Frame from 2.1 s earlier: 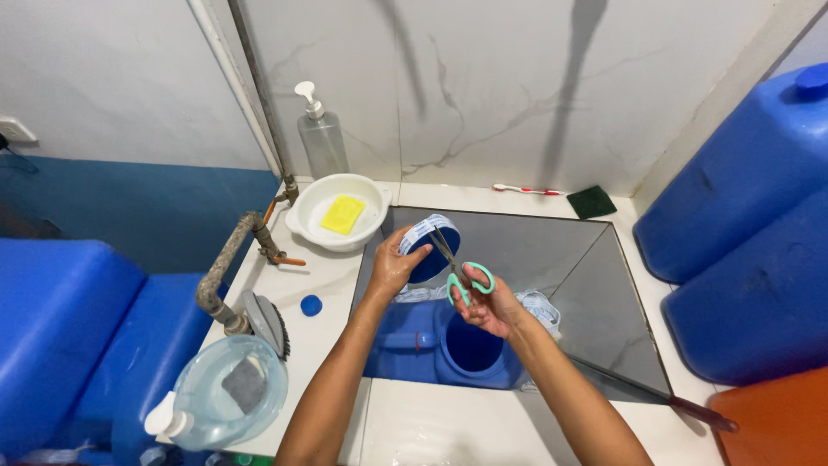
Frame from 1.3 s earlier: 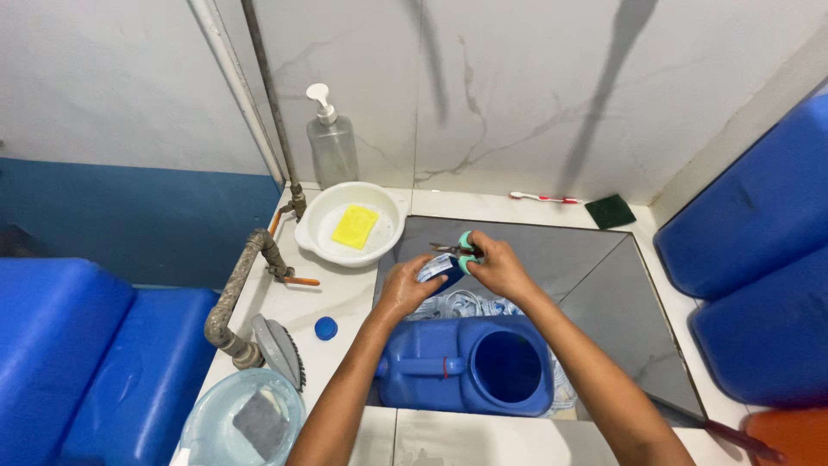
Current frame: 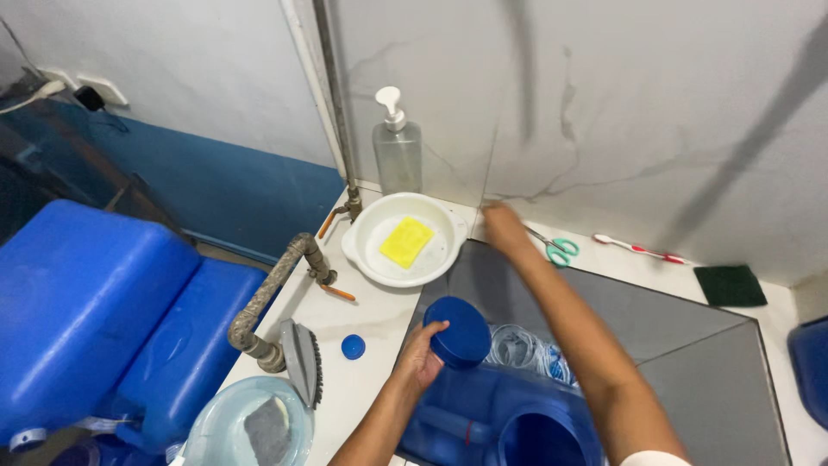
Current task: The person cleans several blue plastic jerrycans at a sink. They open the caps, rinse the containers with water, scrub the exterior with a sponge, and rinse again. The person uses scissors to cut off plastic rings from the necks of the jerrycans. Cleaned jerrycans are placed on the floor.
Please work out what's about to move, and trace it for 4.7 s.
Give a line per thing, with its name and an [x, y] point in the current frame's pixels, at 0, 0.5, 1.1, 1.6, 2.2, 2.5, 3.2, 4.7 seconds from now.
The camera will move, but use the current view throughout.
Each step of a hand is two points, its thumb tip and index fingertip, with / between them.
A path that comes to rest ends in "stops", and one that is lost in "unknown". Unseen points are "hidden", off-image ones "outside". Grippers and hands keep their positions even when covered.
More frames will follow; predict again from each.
blue plastic jerrycan: [498, 417] [498, 417] [498, 417] [498, 417] [498, 417] [498, 417] [538, 397] [520, 388]
large blue screw cap: [458, 331] [470, 322] [507, 306] [515, 314] [376, 324] [351, 316] stops
yellow sponge with green backing: [406, 242] [428, 209] [494, 307] [531, 279] [403, 239] [386, 249] [615, 299] [584, 297]
left hand: [445, 322]/[449, 312] [440, 300]/[461, 303] [497, 296]/[519, 297] [486, 295]/[520, 300] [407, 343]/[400, 335] [434, 387]/[418, 356] [539, 402]/[526, 373] [547, 376]/[524, 350]
right hand: [488, 224]/[484, 219] [430, 225]/[431, 191] [510, 299]/[515, 292] [525, 292]/[528, 284] [401, 249]/[406, 238] [389, 259]/[385, 239] [627, 307]/[615, 291] [592, 303]/[596, 286]

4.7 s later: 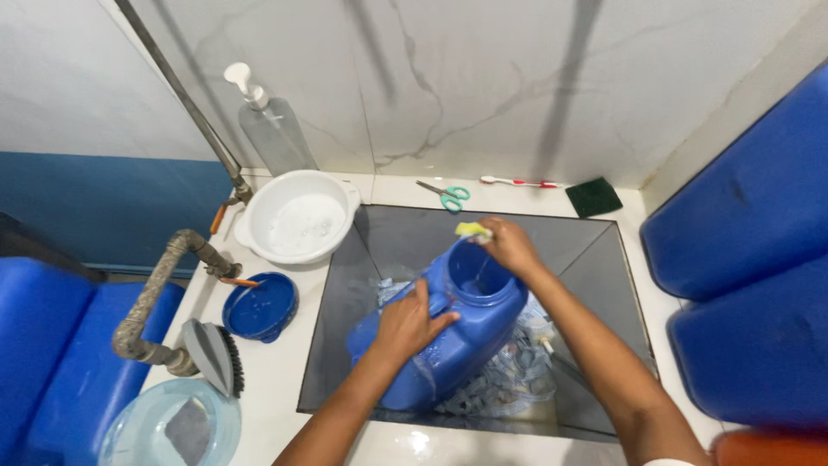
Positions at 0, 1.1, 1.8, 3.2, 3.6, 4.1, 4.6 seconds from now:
blue plastic jerrycan: [442, 330] [449, 318] [424, 317] [425, 320] [422, 320] [450, 318] [467, 322]
yellow sponge with green backing: [474, 232] [436, 264] [440, 265] [470, 283] [445, 246] [460, 220] [483, 273]
left hand: [449, 308]/[426, 291] [412, 278]/[396, 277] [365, 283]/[351, 285] [363, 286]/[349, 291] [361, 289]/[348, 296] [405, 284]/[402, 297] [443, 286]/[435, 287]
right hand: [480, 236]/[482, 220] [449, 281]/[442, 261] [448, 284]/[448, 262] [467, 296]/[466, 278] [448, 259]/[453, 245] [472, 236]/[470, 227] [499, 279]/[490, 286]

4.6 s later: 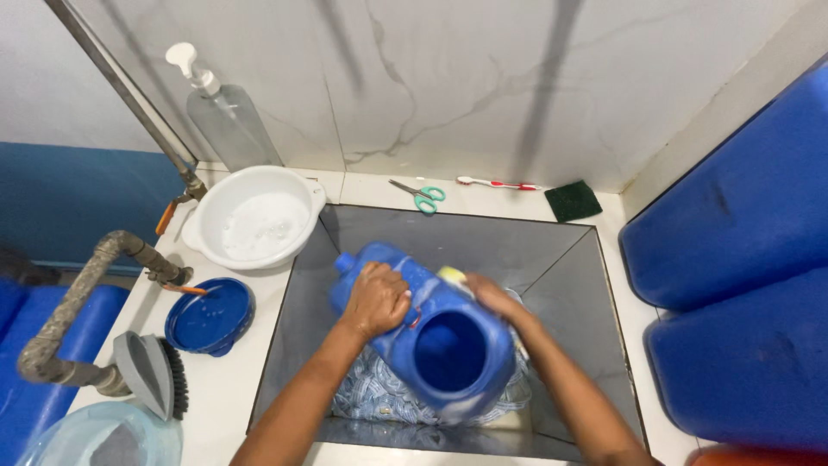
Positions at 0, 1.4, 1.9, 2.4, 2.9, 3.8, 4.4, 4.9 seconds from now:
blue plastic jerrycan: [427, 334] [412, 338] [403, 327] [401, 332] [434, 325] [452, 338] [432, 344] [431, 343]
yellow sponge with green backing: [453, 277] [447, 242] [450, 261] [454, 263] [459, 265] hidden hidden hidden
left hand: [404, 295]/[396, 295] [405, 316]/[397, 285] [376, 284]/[367, 266] [391, 267]/[376, 251] [407, 272]/[391, 254] [442, 318]/[427, 313] [190, 205]/[173, 224] [258, 204]/[241, 208]
right hand: [469, 283]/[461, 290] [458, 252]/[451, 241] [454, 261]/[442, 257] [397, 299]/[401, 296] [467, 283]/[461, 261] [427, 252]/[442, 256] [439, 259]/[450, 266] [414, 261]/[423, 262]

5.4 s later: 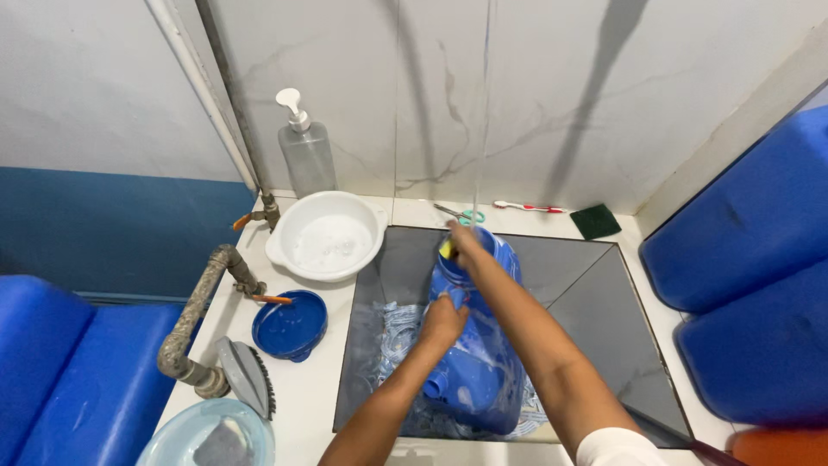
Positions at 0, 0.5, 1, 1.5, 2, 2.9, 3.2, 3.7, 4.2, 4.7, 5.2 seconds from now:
blue plastic jerrycan: [476, 343] [480, 332] [521, 343] [542, 392] [539, 372] [536, 380] [532, 389] [473, 363] [461, 341] stops
yellow sponge with green backing: [448, 249] [495, 267] [555, 289] hidden hidden hidden hidden [432, 256] [342, 247] stops
left hand: [464, 310]/[450, 305] [453, 304]/[447, 295] [518, 330]/[514, 324] [540, 388]/[536, 386] [530, 448]/[526, 444] [528, 452]/[522, 450] [522, 425]/[520, 425] [458, 340]/[447, 330] [447, 297]/[428, 294] [426, 299]/[414, 302] [431, 307]/[411, 302]
right hand: [443, 224]/[441, 236] [447, 288]/[461, 285] [566, 256]/[538, 279] [559, 349]/[550, 354] [505, 351]/[497, 357] [506, 367]/[498, 370] [536, 380]/[530, 385] [455, 257]/[449, 254] [434, 183]/[444, 196] [442, 235]/[441, 243] [453, 217]/[442, 226]

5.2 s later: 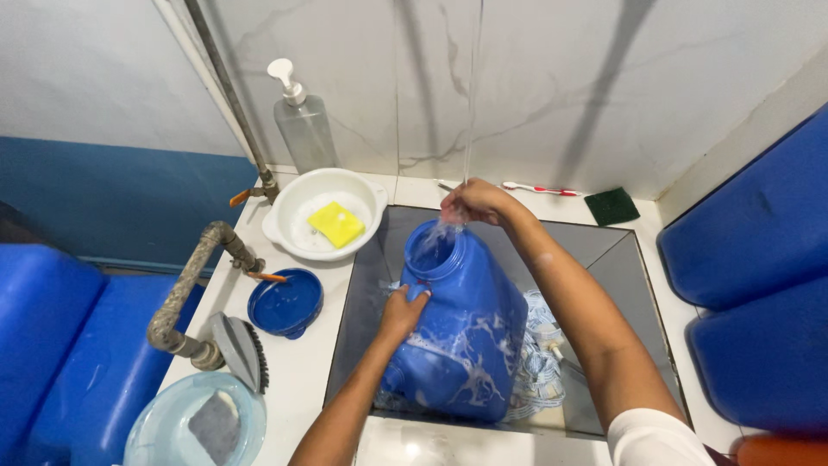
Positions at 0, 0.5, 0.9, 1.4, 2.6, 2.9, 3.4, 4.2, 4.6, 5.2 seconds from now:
blue plastic jerrycan: [455, 330] [459, 326] [473, 314] [485, 325] [484, 309] [466, 313] [449, 327] [472, 310] [460, 321] [460, 328]
scissors with mint green handles: [446, 188] [446, 188] [446, 188] [446, 188] [446, 188] [446, 188] [446, 188] [446, 188] [467, 196] [529, 255]
left hand: [427, 292]/[408, 285] [422, 265]/[425, 280] [454, 226]/[454, 235] [519, 282]/[495, 285] [485, 257]/[474, 229] [455, 270]/[437, 263] [413, 291]/[404, 303] [463, 283]/[446, 267] [421, 317]/[417, 309] [423, 315]/[420, 299]
right hand: [455, 199]/[443, 207] [455, 194]/[442, 204] [461, 196]/[453, 206] [447, 202]/[444, 211] [468, 210]/[459, 214] [466, 207]/[461, 215] [464, 214]/[464, 219] [462, 204]/[455, 206] [473, 205]/[477, 202] [533, 263]/[534, 259]

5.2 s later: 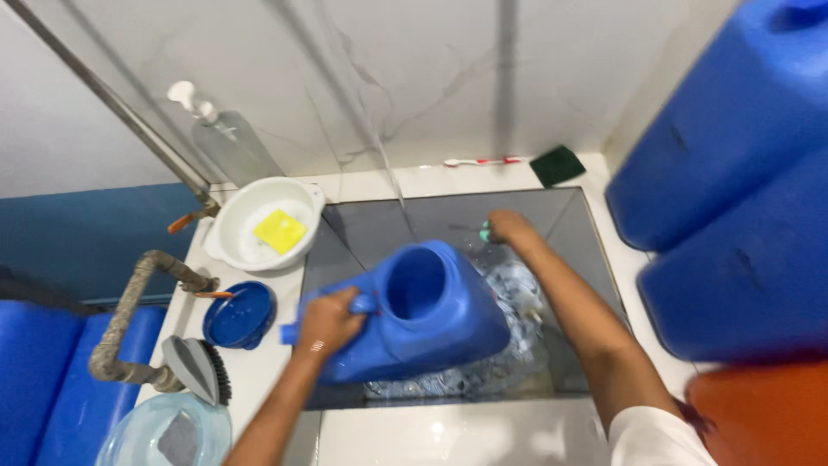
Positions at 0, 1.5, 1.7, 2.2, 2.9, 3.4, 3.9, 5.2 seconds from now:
blue plastic jerrycan: [404, 317] [421, 317] [423, 307] [436, 300] [451, 305] [429, 319] [350, 232] [300, 274]
scissors with mint green handles: [481, 230] [416, 177] [451, 189] stops
left hand: [364, 311]/[359, 295] [376, 304]/[364, 298] [390, 289]/[373, 286] [404, 262]/[391, 244] [430, 266]/[411, 254] [386, 293]/[394, 303] [310, 346]/[337, 335] [199, 418]/[231, 402]
right hand: [493, 237]/[495, 232] [422, 186]/[417, 183] [398, 199]/[399, 204] [395, 194]/[390, 205] [404, 188]/[399, 196] [405, 282]/[395, 251] [305, 99]/[300, 47] [304, 106]/[334, 91]

